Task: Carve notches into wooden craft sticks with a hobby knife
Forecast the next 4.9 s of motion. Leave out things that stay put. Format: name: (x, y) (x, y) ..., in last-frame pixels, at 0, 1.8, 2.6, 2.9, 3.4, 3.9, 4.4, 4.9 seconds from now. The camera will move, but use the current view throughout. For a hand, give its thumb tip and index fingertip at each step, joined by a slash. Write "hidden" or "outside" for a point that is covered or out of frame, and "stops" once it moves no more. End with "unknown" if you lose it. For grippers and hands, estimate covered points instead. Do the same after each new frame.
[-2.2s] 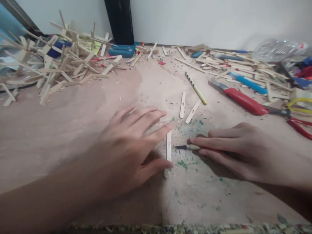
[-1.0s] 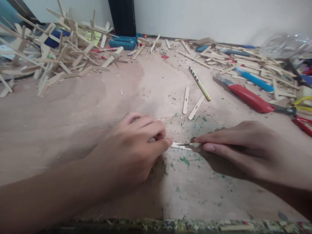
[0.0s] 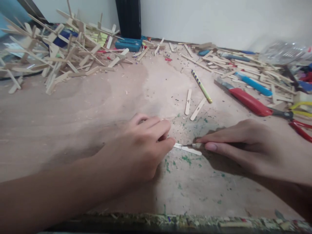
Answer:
wooden craft stick: (184, 148) (196, 142) (194, 139) (195, 137) (195, 133) stops
hobby knife with olive handle: (214, 145) (253, 96) (230, 122) (260, 130) (251, 126) (252, 133) (244, 133) (242, 136)
left hand: (162, 138)/(168, 148) (189, 155)/(189, 142) (185, 143)/(178, 136) (181, 136)/(175, 138) (180, 132)/(175, 135) (178, 132)/(176, 136) (178, 132)/(175, 136) (176, 131)/(174, 135)
right hand: (204, 143)/(197, 153) outside/(220, 37) (245, 73)/(213, 91) unknown

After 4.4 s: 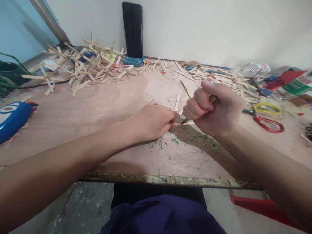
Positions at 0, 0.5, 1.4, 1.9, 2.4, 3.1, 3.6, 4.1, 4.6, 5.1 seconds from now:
hobby knife with olive handle: (199, 109) (198, 111) (197, 109) (198, 112) (193, 116) (194, 118) (196, 116) (197, 112) (198, 111) (201, 115)
left hand: (170, 123)/(168, 127) (169, 123)/(167, 127) (168, 122)/(170, 126) (166, 122)/(169, 127) (170, 125)/(168, 126) (175, 126)/(170, 126) (177, 128)/(172, 123) (174, 130)/(170, 124) stops
right hand: (192, 78)/(216, 110) (190, 86)/(215, 110) (196, 80)/(217, 106) (198, 79)/(216, 110) (190, 85)/(208, 110) (195, 87)/(199, 112) (196, 86)/(189, 103) (197, 82)/(180, 93) (204, 78)/(183, 95) (201, 87)/(185, 104)

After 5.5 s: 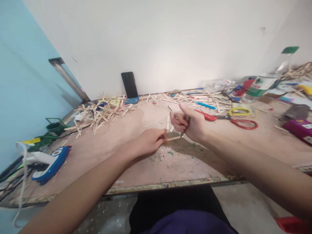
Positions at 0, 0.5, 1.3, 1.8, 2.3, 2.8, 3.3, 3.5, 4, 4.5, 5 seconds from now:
right hand: (174, 105)/(170, 115) (171, 110)/(167, 119) (169, 110)/(167, 119) (175, 104)/(167, 112) (173, 107)/(166, 114) (173, 108)/(166, 115) (173, 110)/(166, 115) (174, 110)/(167, 115) stops

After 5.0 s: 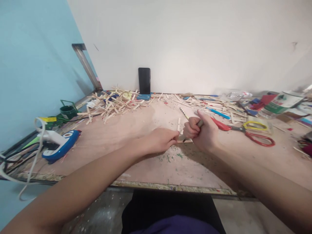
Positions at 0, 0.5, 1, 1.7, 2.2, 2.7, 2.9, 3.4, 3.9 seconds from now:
hobby knife with olive handle: (193, 131) (193, 133) (191, 131) (191, 130) (190, 135) (188, 133) (186, 136) (186, 138) (190, 128)
right hand: (193, 111)/(185, 119) (188, 111)/(181, 116) (188, 110)/(182, 113) (187, 113)/(181, 115) (184, 117)/(179, 117) (180, 117)/(175, 117) (176, 120)/(172, 119) (173, 122)/(171, 120) (177, 122)/(179, 119)

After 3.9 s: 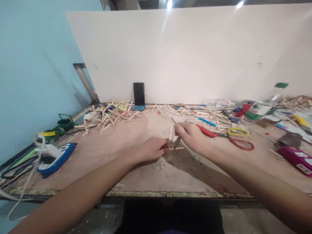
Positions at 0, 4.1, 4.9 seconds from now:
left hand: (171, 156)/(168, 150) (169, 144)/(169, 149) (169, 146)/(170, 150)
right hand: (168, 132)/(170, 129) (181, 136)/(184, 141) (178, 136)/(183, 138)

